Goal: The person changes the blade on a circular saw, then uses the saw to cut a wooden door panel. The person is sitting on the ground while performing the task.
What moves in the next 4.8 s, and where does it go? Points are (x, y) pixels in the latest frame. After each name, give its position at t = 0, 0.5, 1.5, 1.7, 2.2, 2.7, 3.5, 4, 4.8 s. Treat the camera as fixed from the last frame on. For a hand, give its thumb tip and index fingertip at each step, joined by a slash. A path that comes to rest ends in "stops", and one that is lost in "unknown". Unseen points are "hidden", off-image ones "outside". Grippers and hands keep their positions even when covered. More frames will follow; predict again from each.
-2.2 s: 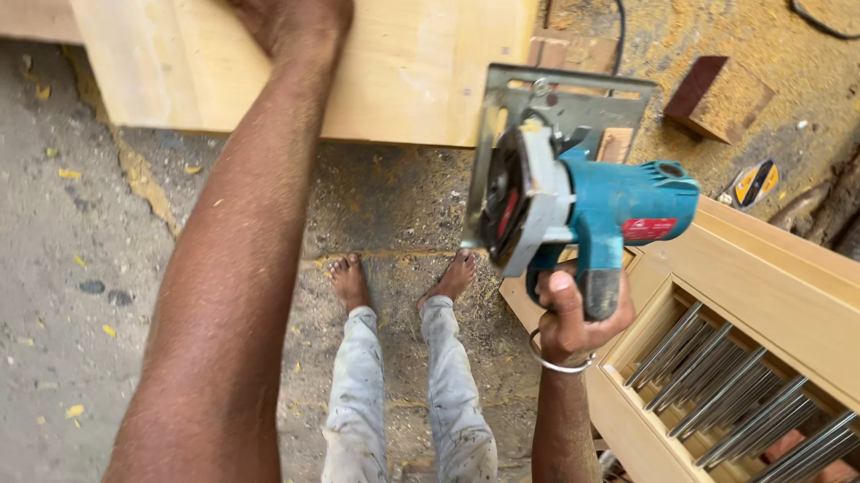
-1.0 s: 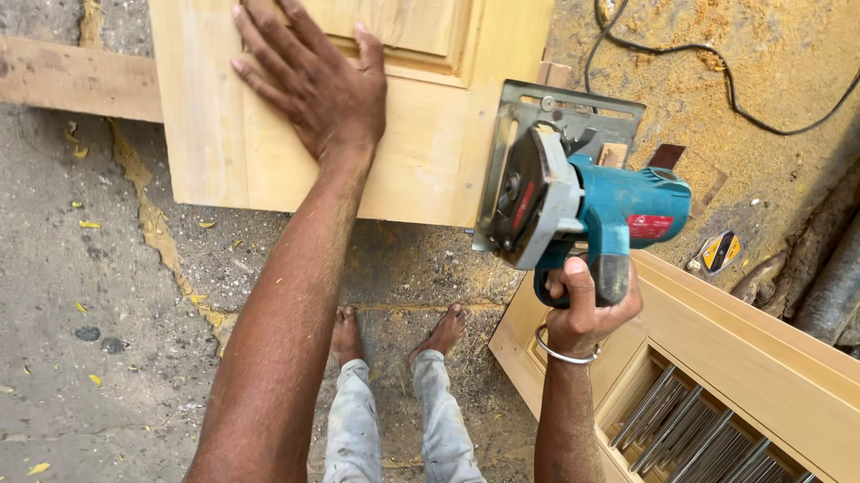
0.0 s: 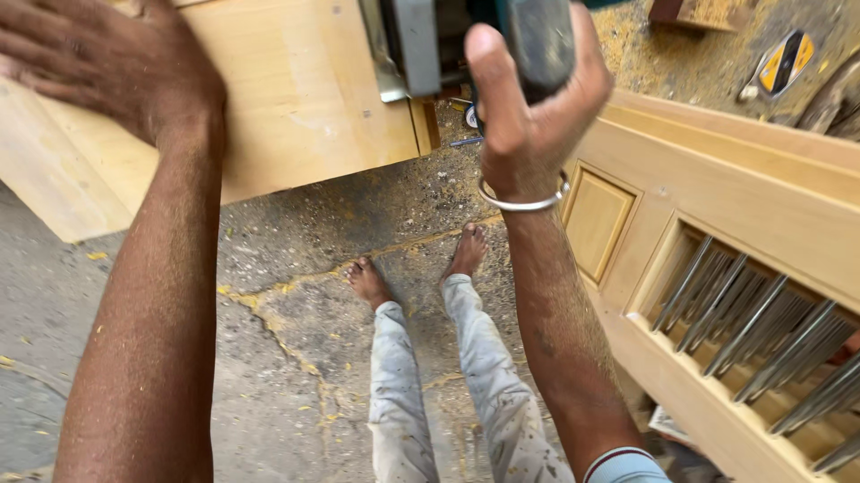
teal circular saw: (470, 34) outside outside outside outside outside outside outside outside
right hand: (488, 36)/(509, 30) outside outside outside outside outside outside outside outside

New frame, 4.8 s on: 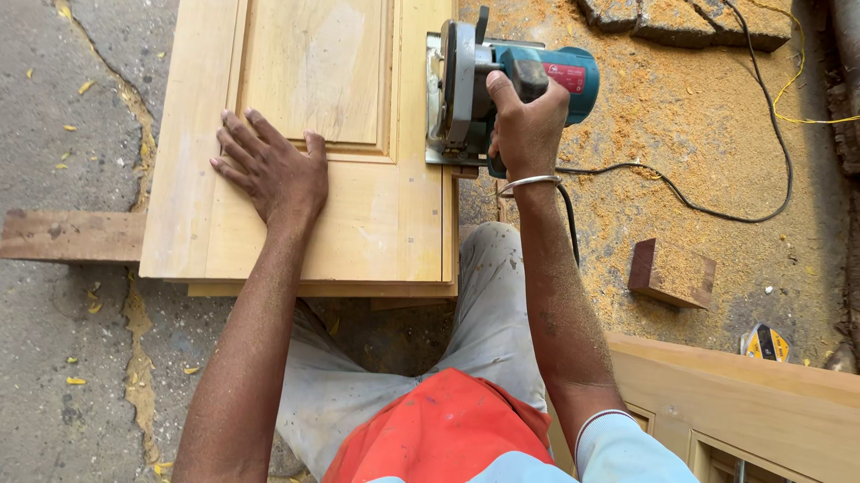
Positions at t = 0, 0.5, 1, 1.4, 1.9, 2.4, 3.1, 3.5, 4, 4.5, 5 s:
teal circular saw: (497, 87) (501, 95) (534, 183) (577, 232) (563, 241) (581, 257) (569, 257) (563, 259) (557, 257) (563, 254) (566, 254)
left hand: (310, 140)/(244, 115) (310, 136)/(245, 114) (312, 134)/(247, 111) (308, 128)/(241, 106) (303, 134)/(239, 112) (295, 139)/(235, 115) (457, 283)/(433, 245) (437, 274)/(424, 259) (437, 274)/(429, 254) (440, 271)/(438, 261) (445, 279)/(440, 251)
right hand: (493, 75)/(498, 95) (497, 81)/(503, 93) (595, 169)/(591, 185) (641, 287)/(633, 278) (616, 297)/(606, 290) (628, 314)/(623, 314) (617, 311)/(612, 309) (611, 315)/(607, 315) (611, 312)/(606, 316) (617, 309)/(613, 304) (622, 309)/(620, 314)

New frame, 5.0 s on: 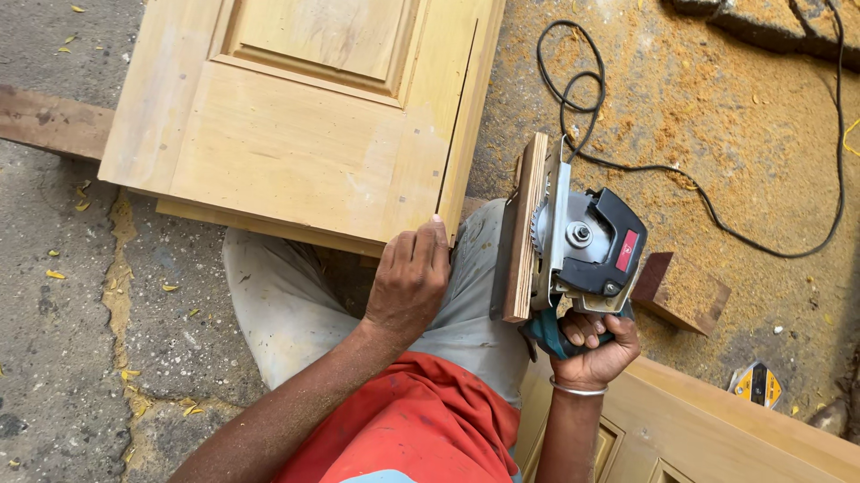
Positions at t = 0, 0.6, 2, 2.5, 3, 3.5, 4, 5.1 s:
teal circular saw: (571, 248) (569, 251) (578, 247) (578, 248) (580, 254) (578, 259) (588, 271) (340, 124)
left hand: (431, 248)/(431, 217) (439, 252)/(435, 223) (443, 250)/(443, 226) (443, 248)/(440, 227) (439, 263)/(440, 245) (510, 220)/(512, 208) (623, 168)/(568, 197) outside/(315, 23)
right hand: (616, 319)/(612, 323) (611, 323)/(609, 320) (623, 318)/(618, 307) (621, 320)/(614, 314) (622, 324)/(616, 315) (620, 318)/(609, 318) (615, 311)/(602, 298) (358, 216)/(328, 239)

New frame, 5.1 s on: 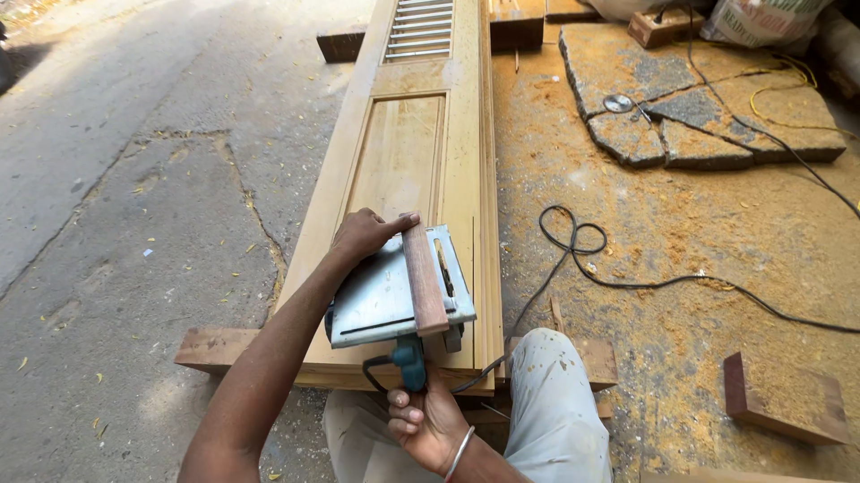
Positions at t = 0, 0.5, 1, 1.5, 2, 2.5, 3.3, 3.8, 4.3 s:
left hand: (418, 220)/(382, 244) (415, 215)/(387, 246) (383, 263)/(379, 255) (375, 340)/(381, 285) (353, 325)/(377, 287) (367, 306)/(379, 274) (366, 307)/(378, 272) (346, 324)/(368, 294) unknown
right hand: (424, 356)/(405, 377) (403, 389)/(424, 363) (394, 370)/(412, 350) (393, 377)/(412, 352) (393, 379)/(411, 352) (393, 380)/(410, 352) (395, 381)/(411, 353) (521, 398)/(528, 387) (568, 452)/(578, 439)

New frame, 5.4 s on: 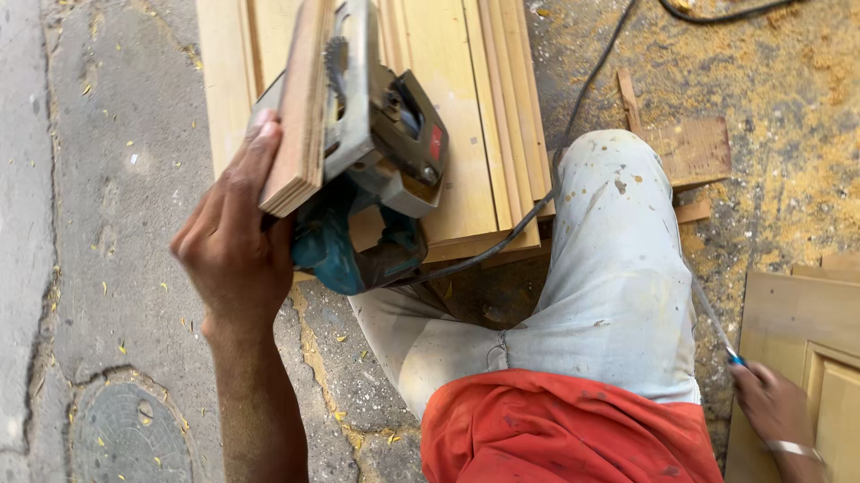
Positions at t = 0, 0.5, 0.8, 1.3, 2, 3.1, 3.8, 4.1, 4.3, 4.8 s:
teal circular saw: (356, 148) (356, 148) (349, 161) (350, 165) (353, 168) (351, 131) (350, 123) (348, 125) stops
long screwdriver with blue-black handle: (715, 322) (557, 307) (435, 291) (427, 280) (425, 278) (462, 214) (483, 218) (470, 235) stops
left hand: (284, 172)/(269, 132) (275, 173)/(262, 130) (273, 174)/(255, 141) (286, 171)/(260, 139) (287, 168)/(262, 134) (325, 177)/(291, 113) (328, 174)/(301, 116) (341, 178)/(315, 110) (345, 179)/(338, 117) (334, 179)/(331, 118)
right hand: (733, 360)/(735, 364) (664, 394)/(649, 375) (550, 359)/(540, 365) (534, 349)/(517, 357) (536, 346)/(509, 350) (501, 249)/(524, 277) (499, 250)/(519, 264) (488, 250)/(506, 295) (487, 246)/(506, 295) (483, 255)/(500, 293)

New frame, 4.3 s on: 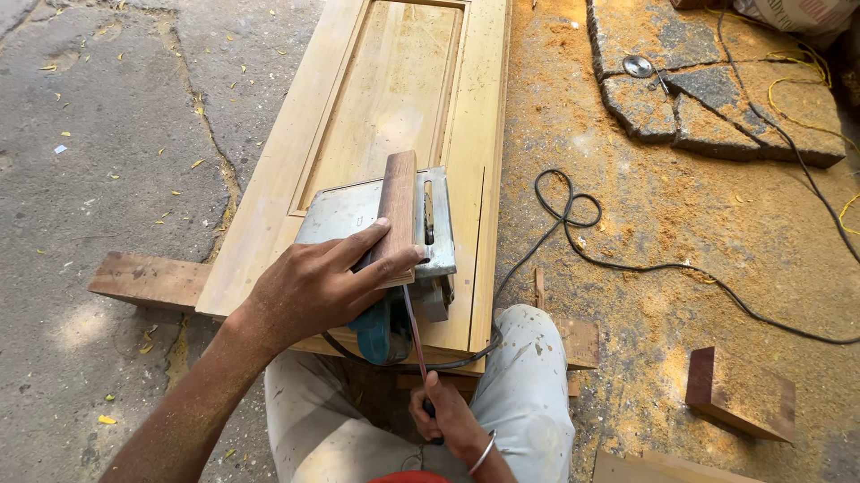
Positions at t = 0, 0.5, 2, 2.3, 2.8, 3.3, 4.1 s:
teal circular saw: (387, 244) (386, 246) (386, 251) (362, 250) (364, 253) (347, 283) (658, 435)
long screwdriver with blue-black handle: (421, 354) (416, 353) hidden (572, 462) (602, 420) (602, 420) hidden
left hand: (392, 284)/(421, 249) (385, 282)/(414, 247) (378, 279)/(382, 228) (371, 144)/(350, 168) (402, 148)/(387, 189) (334, 127)/(336, 189) (405, 184)/(382, 128)
right hand: (433, 371)/(432, 421) (429, 377)/(425, 418) (569, 433)/(570, 457) (557, 472)/outside (601, 430)/(588, 436) (399, 356)/(360, 346) outside

